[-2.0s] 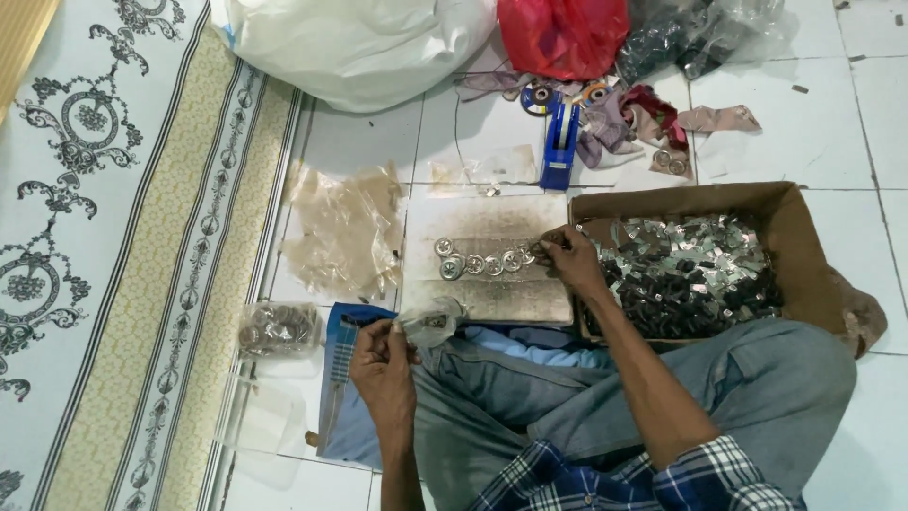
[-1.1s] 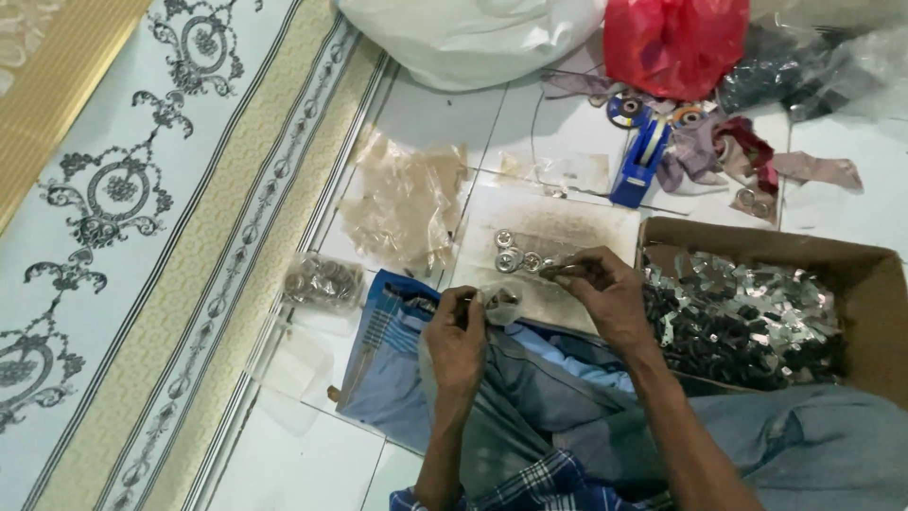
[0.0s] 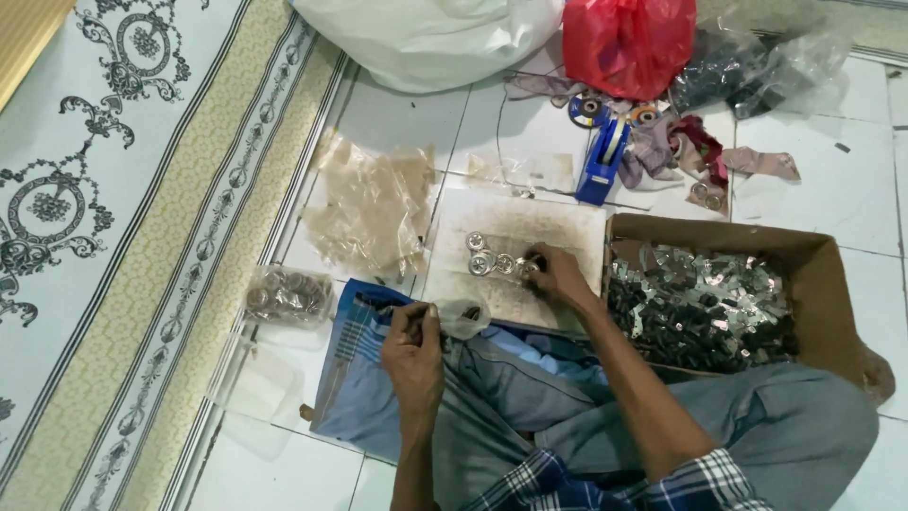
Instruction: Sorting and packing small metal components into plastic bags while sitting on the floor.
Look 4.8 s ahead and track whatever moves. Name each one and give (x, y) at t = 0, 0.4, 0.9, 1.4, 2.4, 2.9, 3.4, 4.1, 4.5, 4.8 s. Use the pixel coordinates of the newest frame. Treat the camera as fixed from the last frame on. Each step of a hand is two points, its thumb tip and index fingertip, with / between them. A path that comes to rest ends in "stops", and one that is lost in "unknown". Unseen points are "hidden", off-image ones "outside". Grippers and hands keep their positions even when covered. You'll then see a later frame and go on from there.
small clear plastic bag: (463, 318) (456, 320) (467, 313) (498, 275) (467, 318) (466, 327) (479, 325) (484, 306) (476, 324) (476, 323)
left hand: (431, 309)/(440, 311) (422, 311)/(431, 315) (436, 299)/(446, 301) (478, 279)/(483, 280) (435, 319)/(436, 312) (437, 323)/(439, 314) (451, 307)/(460, 313) (453, 300)/(461, 300) (447, 324)/(450, 317) (446, 323)/(448, 314)
right hand: (530, 274)/(527, 255) (532, 274)/(532, 260) (522, 271)/(519, 243) (524, 269)/(529, 255) (484, 266)/(496, 250) (535, 268)/(535, 258) (546, 266)/(557, 267) (525, 269)/(520, 261) (497, 266)/(500, 249) (494, 242)/(495, 219)

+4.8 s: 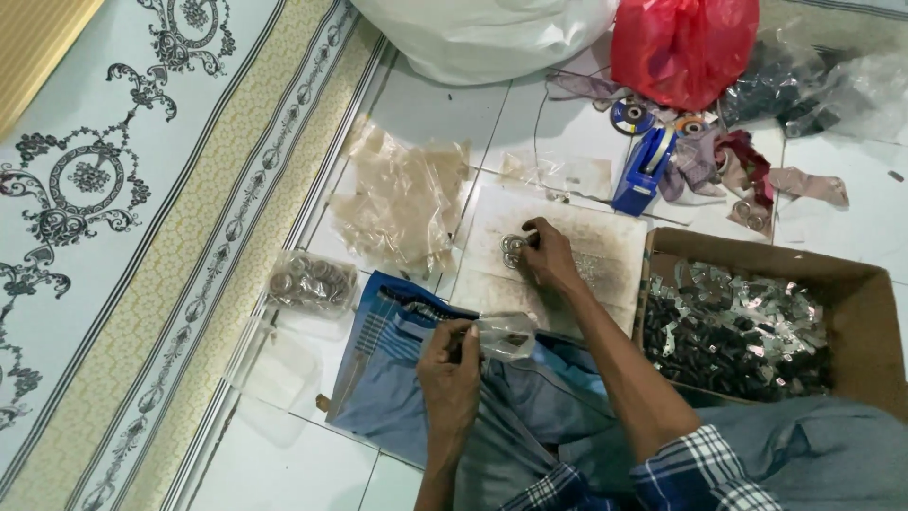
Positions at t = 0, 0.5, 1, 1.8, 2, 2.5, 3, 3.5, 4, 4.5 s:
small clear plastic bag: (506, 338) (510, 336) (512, 340) (525, 341) (527, 347) (555, 343) (579, 341) (594, 334) (591, 243) (569, 273)
left hand: (476, 334)/(477, 325) (481, 335)/(483, 324) (483, 338)/(486, 331) (498, 327)/(497, 319) (514, 332)/(513, 322) (545, 323)/(551, 328) (577, 329)/(580, 336) (581, 305)/(584, 311) (574, 213)/(579, 216) (533, 306)/(529, 309)
right hand: (523, 251)/(525, 227) (521, 251)/(519, 234) (523, 262)/(519, 251) (538, 324)/(536, 306) (535, 341)/(537, 327) (565, 343)/(555, 341) (571, 335)/(575, 338) (605, 331)/(601, 315) (615, 238)/(606, 229) (590, 345)/(583, 337)

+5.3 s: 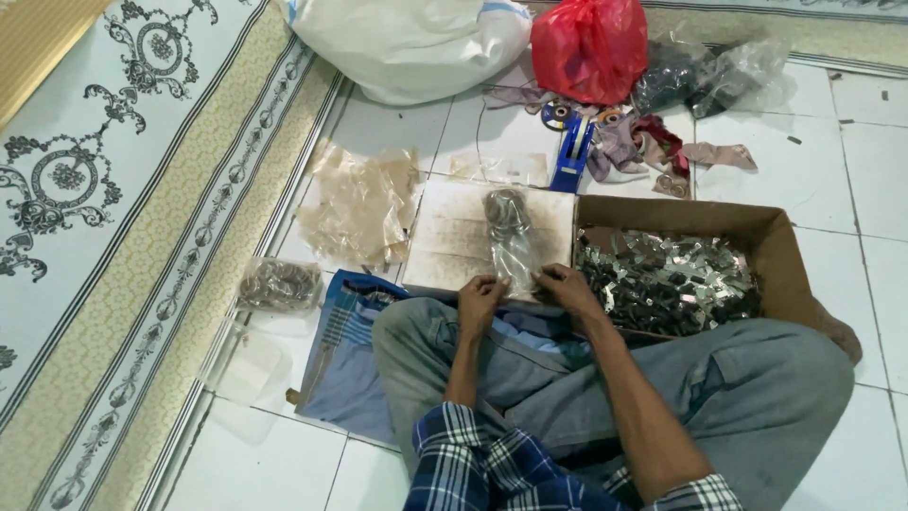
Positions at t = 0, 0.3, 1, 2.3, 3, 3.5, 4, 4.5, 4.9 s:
left hand: (509, 280)/(500, 278) (502, 281)/(498, 277) (511, 278)/(507, 284) (514, 281)/(504, 285) (511, 286)/(506, 284) (507, 281)/(499, 283) (508, 288)/(499, 286) (496, 293)/(488, 288) (517, 290)/(519, 259)
right hand: (533, 277)/(539, 272) (536, 277)/(534, 280) (558, 292)/(560, 274) (552, 278)/(556, 273) (551, 277)/(554, 273) (551, 272)/(554, 268) (547, 275)/(554, 272) (544, 281)/(553, 275) (543, 283)/(553, 272)

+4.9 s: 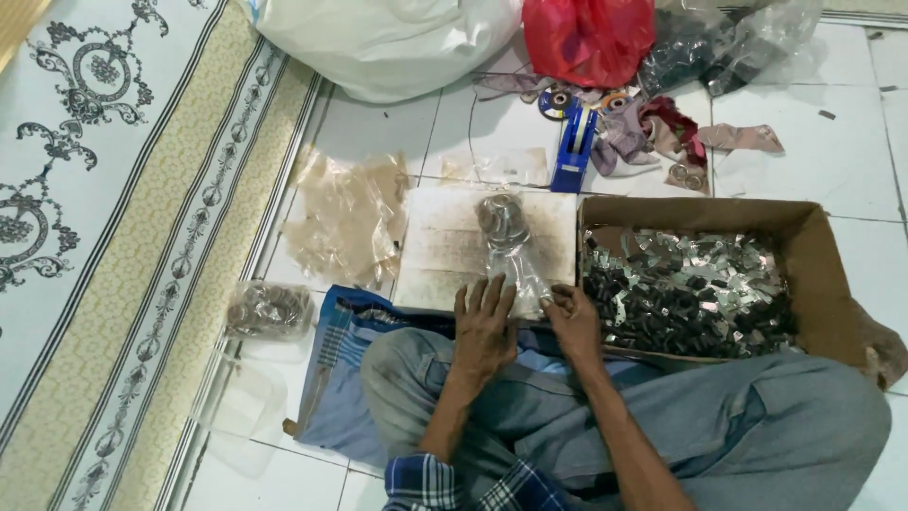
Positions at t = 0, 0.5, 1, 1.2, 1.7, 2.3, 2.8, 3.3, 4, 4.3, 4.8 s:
left hand: (514, 316)/(515, 283) (507, 308)/(513, 293) (506, 302)/(510, 294) (506, 305)/(510, 297) (505, 315)/(510, 308) (507, 307)/(506, 304) (501, 296)/(504, 293) (490, 276)/(493, 278) (510, 292)/(502, 270) (531, 308)/(526, 275) (539, 317)/(527, 275)
right hand: (543, 301)/(555, 287) (552, 294)/(559, 285) (554, 308)/(544, 265) (551, 306)/(534, 285) (559, 312)/(545, 301) (550, 295)/(548, 289) (551, 296)/(550, 282) (541, 277)/(545, 277) (534, 273)/(553, 284) (537, 274)/(555, 281) (545, 283)/(555, 268)

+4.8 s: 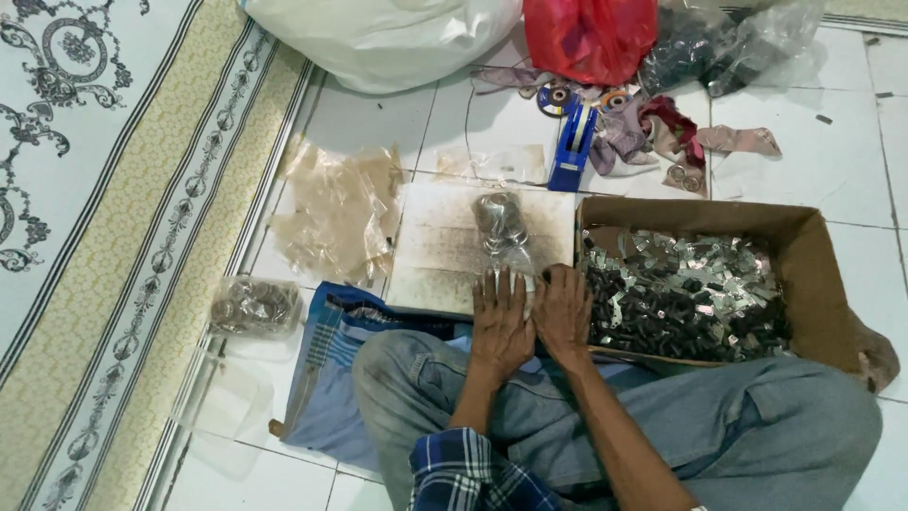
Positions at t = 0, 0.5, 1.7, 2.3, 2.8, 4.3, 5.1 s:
left hand: (533, 315)/(522, 272) (537, 325)/(526, 274) (513, 315)/(525, 274) (520, 321)/(523, 281) stops
right hand: (539, 280)/(550, 266) (542, 282)/(535, 265) (578, 185)/(584, 165) (569, 186)/(577, 189) (583, 188)/(583, 189) (574, 150)/(580, 154) (576, 172)/(576, 173)

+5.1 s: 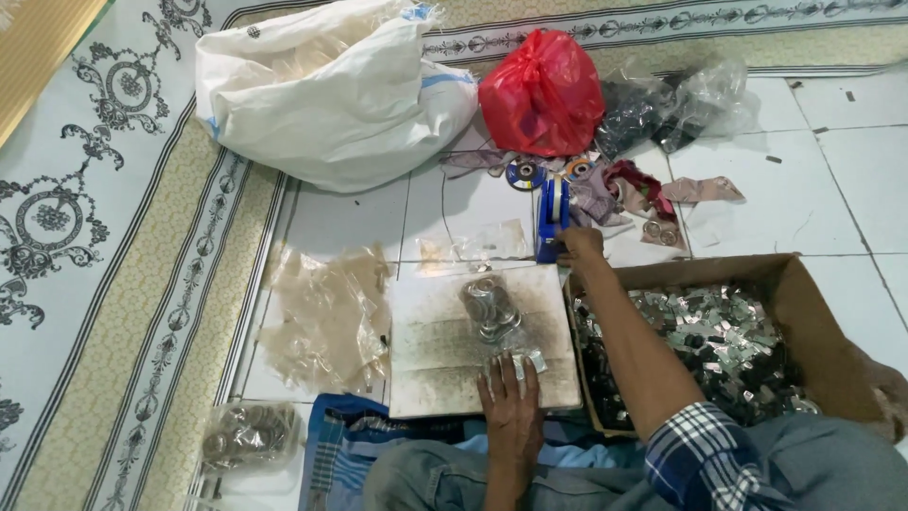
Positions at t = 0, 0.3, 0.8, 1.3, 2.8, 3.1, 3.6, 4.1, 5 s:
left hand: (530, 404)/(527, 360) (530, 402)/(524, 356) (530, 402)/(525, 357) (543, 393)/(527, 354) (539, 395)/(526, 363) (534, 404)/(529, 368) (540, 410)/(526, 360) (544, 416)/(527, 361) (500, 369)/(478, 347)
right hand: (558, 237)/(558, 237) (555, 246)/(553, 248) (557, 254)/(569, 247) (570, 250)/(567, 252) (501, 333)/(513, 329) (518, 339)/(536, 325) (509, 338)/(533, 363) (524, 334)/(543, 360) (524, 384)/(517, 341)

